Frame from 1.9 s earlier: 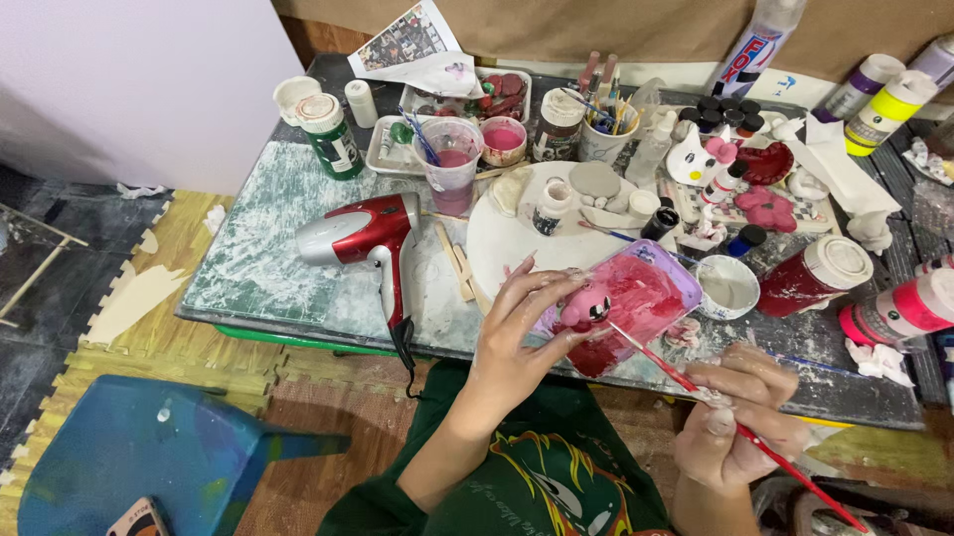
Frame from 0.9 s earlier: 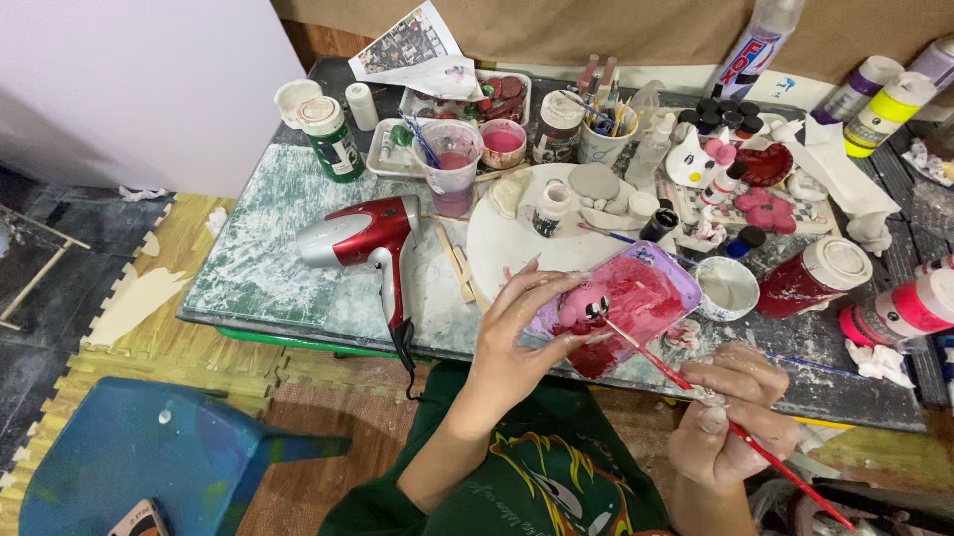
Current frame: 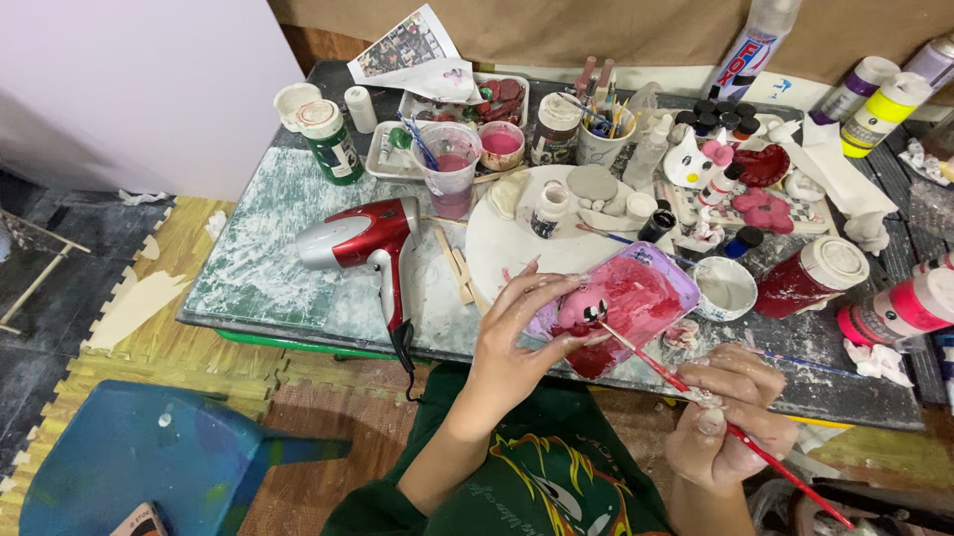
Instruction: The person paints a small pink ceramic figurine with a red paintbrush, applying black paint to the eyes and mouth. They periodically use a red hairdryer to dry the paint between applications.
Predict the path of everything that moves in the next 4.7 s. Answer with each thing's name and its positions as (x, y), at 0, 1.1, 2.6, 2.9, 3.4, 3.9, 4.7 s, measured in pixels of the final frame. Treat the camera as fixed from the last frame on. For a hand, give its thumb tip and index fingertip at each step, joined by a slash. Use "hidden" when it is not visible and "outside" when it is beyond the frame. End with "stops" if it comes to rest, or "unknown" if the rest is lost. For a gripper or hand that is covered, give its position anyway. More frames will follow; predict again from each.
red paintbrush: (726, 424) (725, 426) (736, 431) (762, 419) (758, 390) (760, 402) (760, 401)
right hand: (708, 407)/(733, 405) (707, 411)/(724, 402) (720, 416)/(742, 411) (752, 412)/(775, 401) (740, 378)/(760, 375) (740, 387)/(764, 384) (739, 386)/(757, 384)

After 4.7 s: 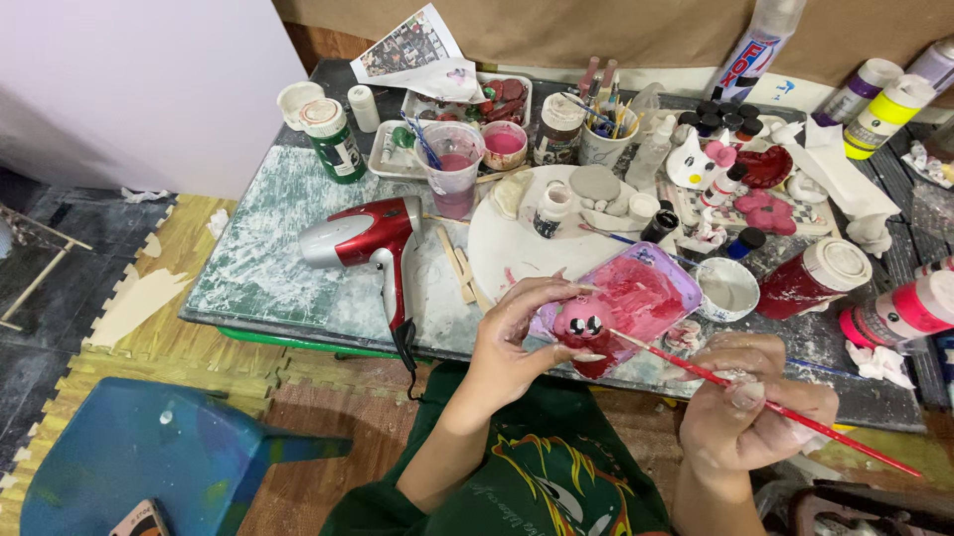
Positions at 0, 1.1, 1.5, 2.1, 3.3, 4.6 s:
small pink ceramic figurine: (581, 323) (581, 321) (582, 321) (581, 320) (579, 221) (619, 144)
red paintbrush: (763, 402) (756, 413) (756, 413) (753, 421) (772, 316) (771, 142)
left hand: (578, 353)/(574, 291) (579, 354)/(573, 289) (578, 353)/(573, 290) (574, 348)/(574, 292) (577, 251)/(578, 191) (591, 171)/(630, 114)
right hand: (742, 387)/(760, 386) (740, 395)/(764, 390) (741, 401)/(763, 395) (729, 403)/(751, 396) (739, 287)/(754, 295) (759, 128)/(765, 147)

